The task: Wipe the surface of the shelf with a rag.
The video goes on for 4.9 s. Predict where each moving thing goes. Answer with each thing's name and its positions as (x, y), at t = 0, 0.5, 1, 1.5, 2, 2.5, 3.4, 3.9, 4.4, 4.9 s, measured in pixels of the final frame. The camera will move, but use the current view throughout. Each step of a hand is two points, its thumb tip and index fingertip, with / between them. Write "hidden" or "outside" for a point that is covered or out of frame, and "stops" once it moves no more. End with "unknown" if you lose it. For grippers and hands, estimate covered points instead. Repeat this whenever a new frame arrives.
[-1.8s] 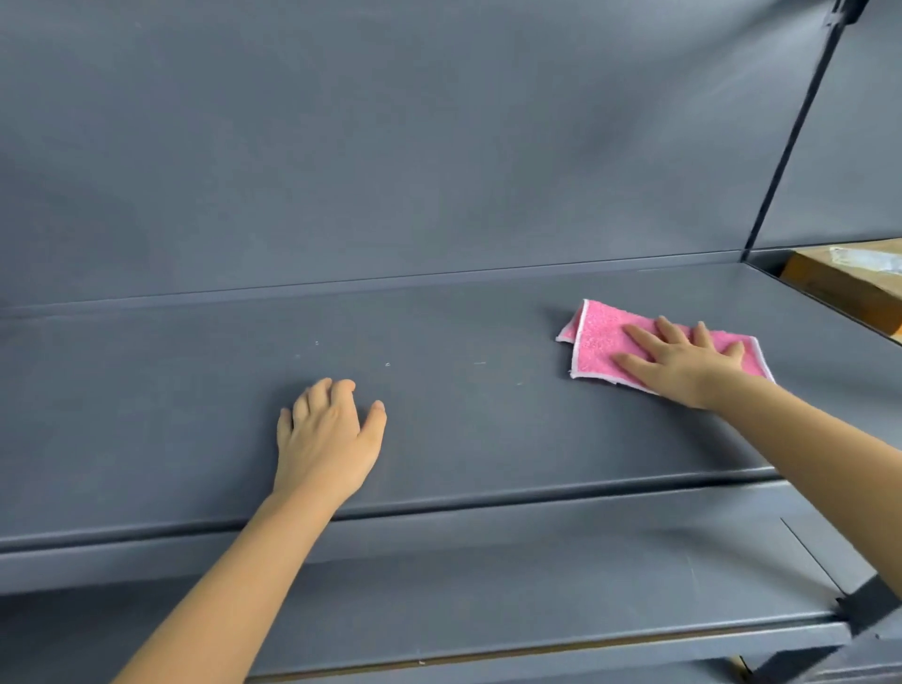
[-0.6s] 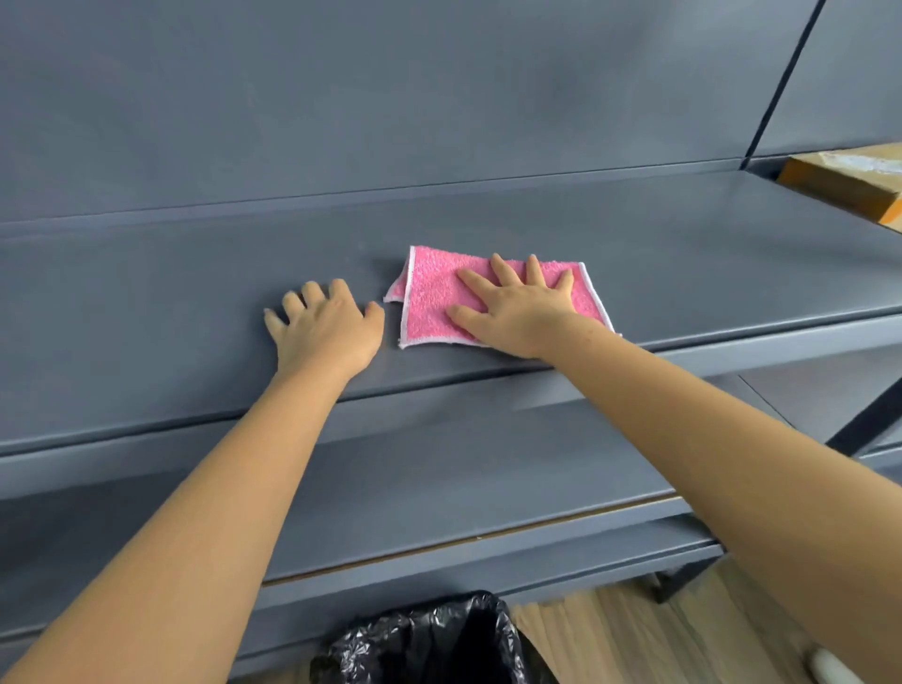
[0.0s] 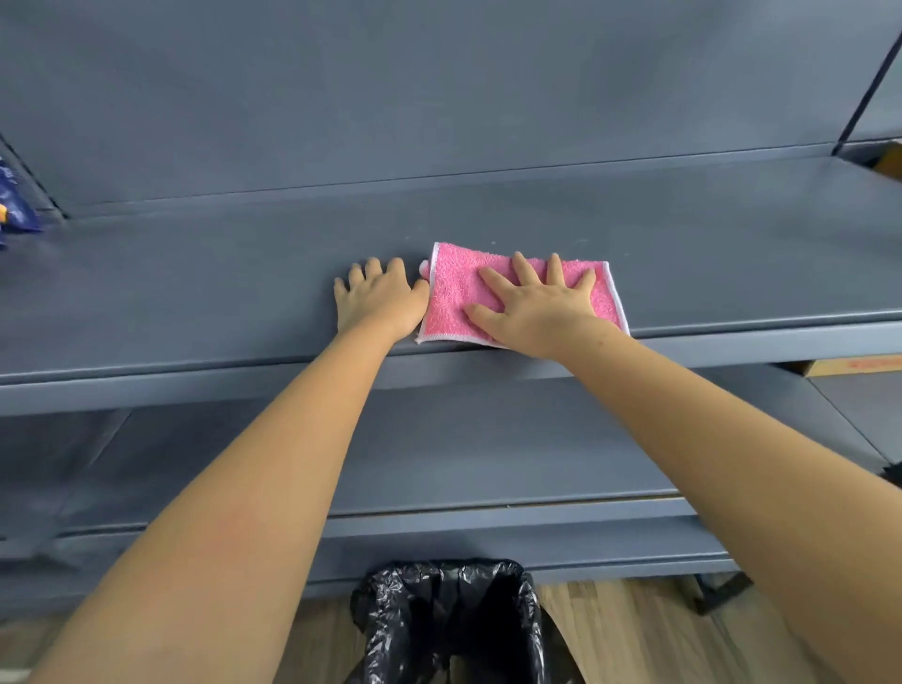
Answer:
pink rag: (521, 299) (521, 297) (512, 268) (386, 287) (427, 288) (431, 213) (341, 253) (261, 236) (221, 279) (238, 269)
left hand: (415, 274)/(394, 271) (415, 276)/(396, 273) (382, 279)/(382, 262) (286, 278)/(291, 274) (205, 287)/(214, 282) (211, 313)/(220, 329) (237, 249)/(239, 242) (155, 229)/(156, 217) (195, 262)/(224, 238) (265, 265)/(272, 231)
right hand: (465, 303)/(479, 260) (466, 305)/(479, 262) (460, 270)/(482, 237) (337, 282)/(368, 246) (379, 299)/(407, 260) (392, 210)/(426, 193) (304, 254)/(328, 223) (220, 236)/(248, 212) (302, 226)/(312, 207) (328, 233)/(339, 229)

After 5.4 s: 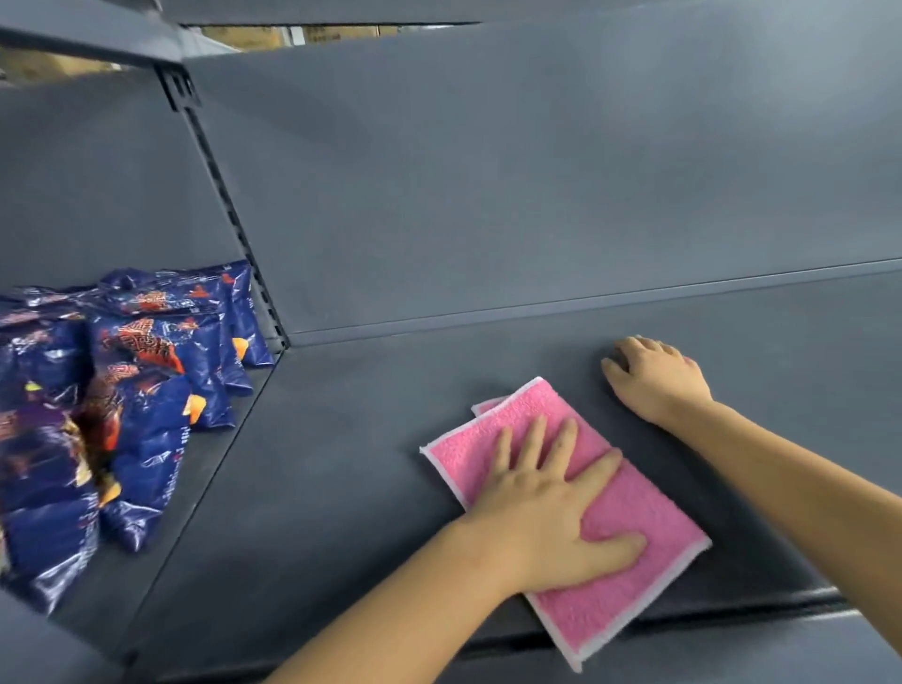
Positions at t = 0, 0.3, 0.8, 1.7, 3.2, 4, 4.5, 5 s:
pink rag: (561, 508) (422, 440) (477, 361) (336, 379) (284, 635) (405, 638) (448, 632) (770, 584)
left hand: (637, 535)/(623, 441) (484, 440)/(469, 383) (531, 357)/(506, 324) (389, 373)/(369, 342) outside/(240, 617) (362, 657)/(366, 602) (396, 649)/(402, 607) (694, 622)/(700, 584)
right hand: (608, 357)/(618, 355) (564, 358)/(572, 342) (556, 358)/(568, 339) (540, 387)/(536, 358) outside/(299, 614) (461, 655)/(415, 599) (522, 647)/(458, 592) (876, 610)/(807, 563)

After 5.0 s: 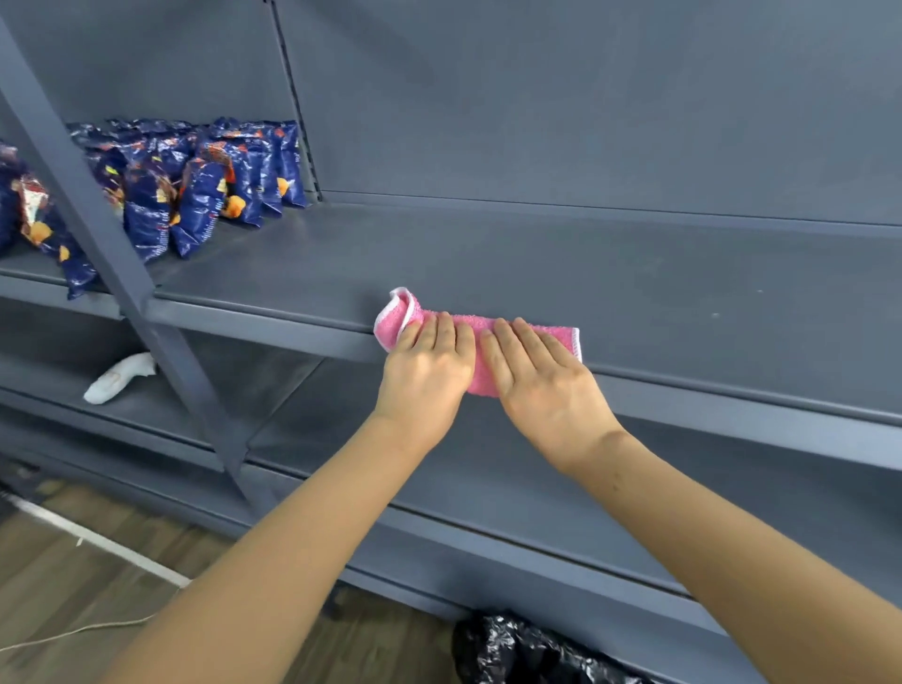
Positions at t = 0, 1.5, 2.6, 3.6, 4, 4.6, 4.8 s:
pink rag: (479, 351) outside outside outside outside outside outside
left hand: (438, 372)/(452, 354) outside outside outside outside outside outside
right hand: (515, 364)/(490, 330) outside outside outside outside outside outside

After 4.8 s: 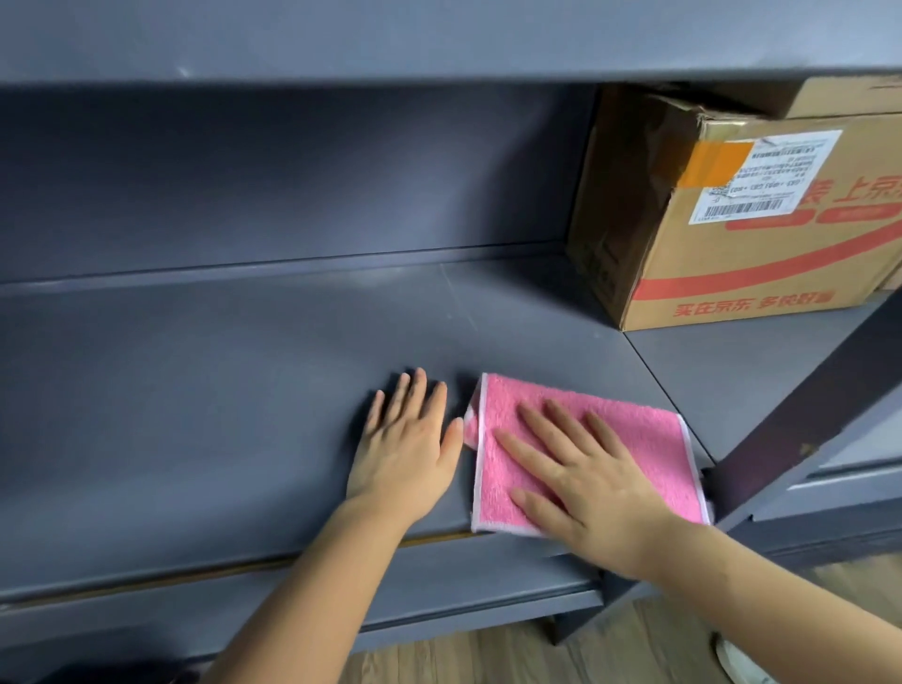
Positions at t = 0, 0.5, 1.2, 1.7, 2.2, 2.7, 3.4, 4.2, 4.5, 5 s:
pink rag: (585, 461) (548, 373) (500, 378) (552, 383) (522, 390) (475, 353) (459, 303) (390, 421) (298, 499) (306, 428)
left hand: (455, 412)/(439, 366) (453, 416)/(433, 358) (454, 397)/(429, 378) (383, 373)/(359, 333) (375, 369)/(352, 329) (376, 369)/(355, 330) (367, 381)/(344, 317) (212, 424)/(186, 381) (198, 422)/(181, 386) (161, 452)/(196, 389)
right hand: (511, 463)/(511, 438) (476, 381)/(479, 336) (428, 391)/(424, 346) (476, 391)/(477, 342) (466, 420)/(455, 359) (419, 346)/(416, 313) (418, 297)/(435, 273) (330, 412)/(349, 360) (214, 493)/(246, 416) (246, 414)/(273, 362)

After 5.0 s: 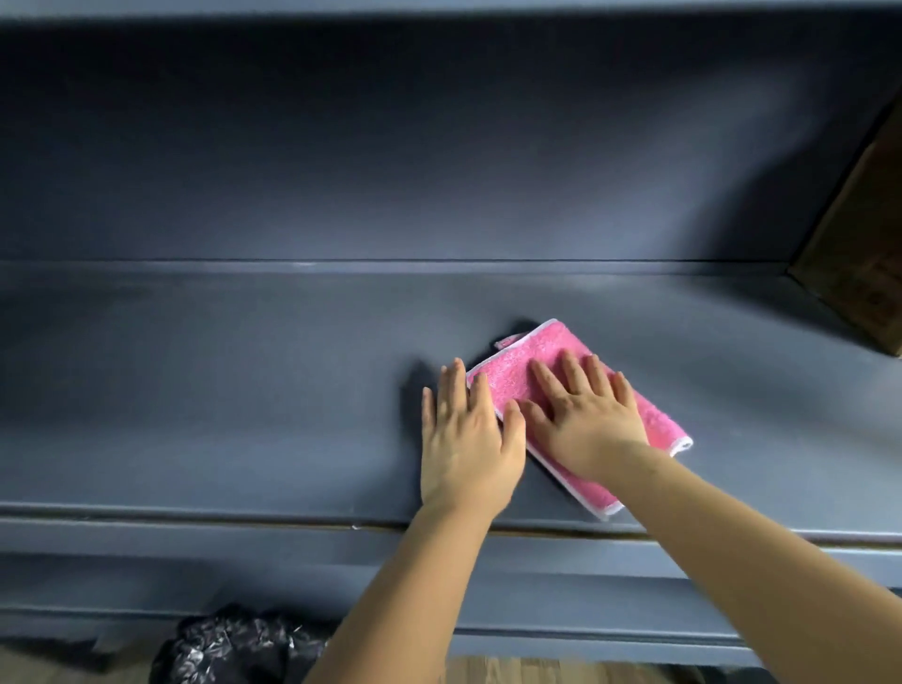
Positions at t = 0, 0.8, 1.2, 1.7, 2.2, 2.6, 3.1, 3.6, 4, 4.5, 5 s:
pink rag: (575, 415) (573, 427) (598, 353) (502, 306) (453, 420) (476, 364) (404, 460) (414, 428) (393, 411) (369, 445) (410, 347)
left hand: (516, 410)/(481, 364) (414, 402)/(395, 366) (454, 357)/(421, 323) (440, 338)/(423, 343) (393, 359)/(378, 315) (370, 354)/(350, 322) (328, 381)/(324, 348) (312, 400)/(297, 374) (301, 403)/(294, 372) (273, 397)/(271, 361) (214, 386)/(218, 340)
right hand: (524, 393)/(535, 348) (517, 400)/(541, 354) (550, 338)/(569, 306) (461, 297)/(482, 278) (379, 423)/(393, 364) (430, 355)/(442, 318) (341, 463)/(355, 388) (351, 417)/(377, 366) (334, 400)/(356, 351) (314, 423)/(348, 370) (363, 335)/(393, 305)

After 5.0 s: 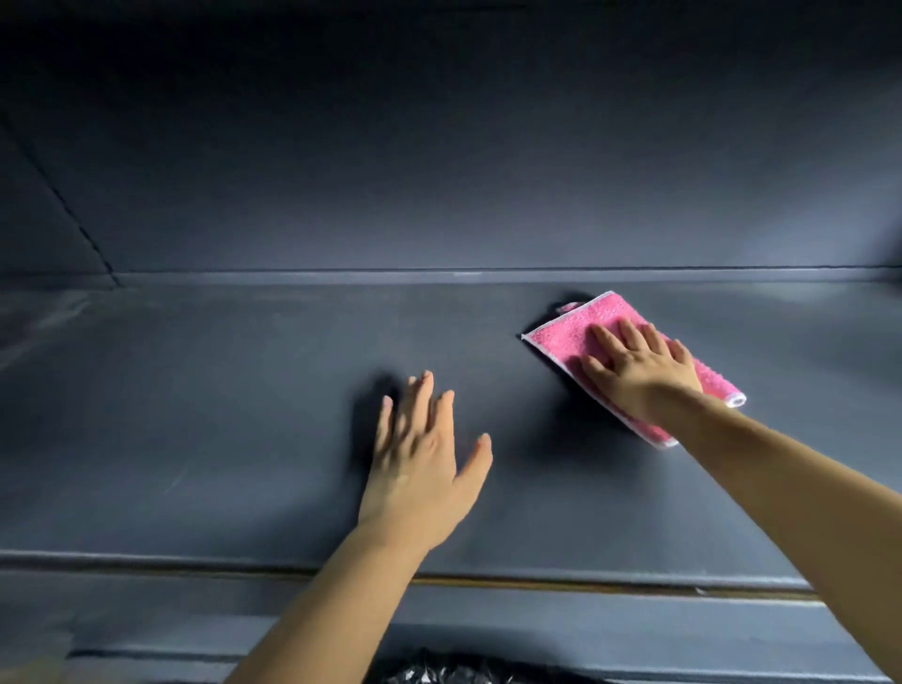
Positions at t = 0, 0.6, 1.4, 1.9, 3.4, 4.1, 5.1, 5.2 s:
pink rag: (630, 367) (489, 366) (560, 426) (480, 486) (391, 416) (405, 355) (237, 467) (221, 455)
left hand: (489, 420)/(448, 364) (471, 430)/(436, 393) (467, 433)/(433, 384) (416, 404)/(398, 369) (434, 391)/(427, 345) (443, 339)/(445, 306) (301, 436)/(307, 378) (283, 425)/(288, 370)
right hand: (579, 354)/(592, 319) (440, 363)/(443, 321) (505, 439)/(493, 360) (404, 463)/(417, 394) (472, 388)/(485, 354) (471, 385)/(486, 353) (398, 393)/(414, 357) (384, 387)/(404, 353)

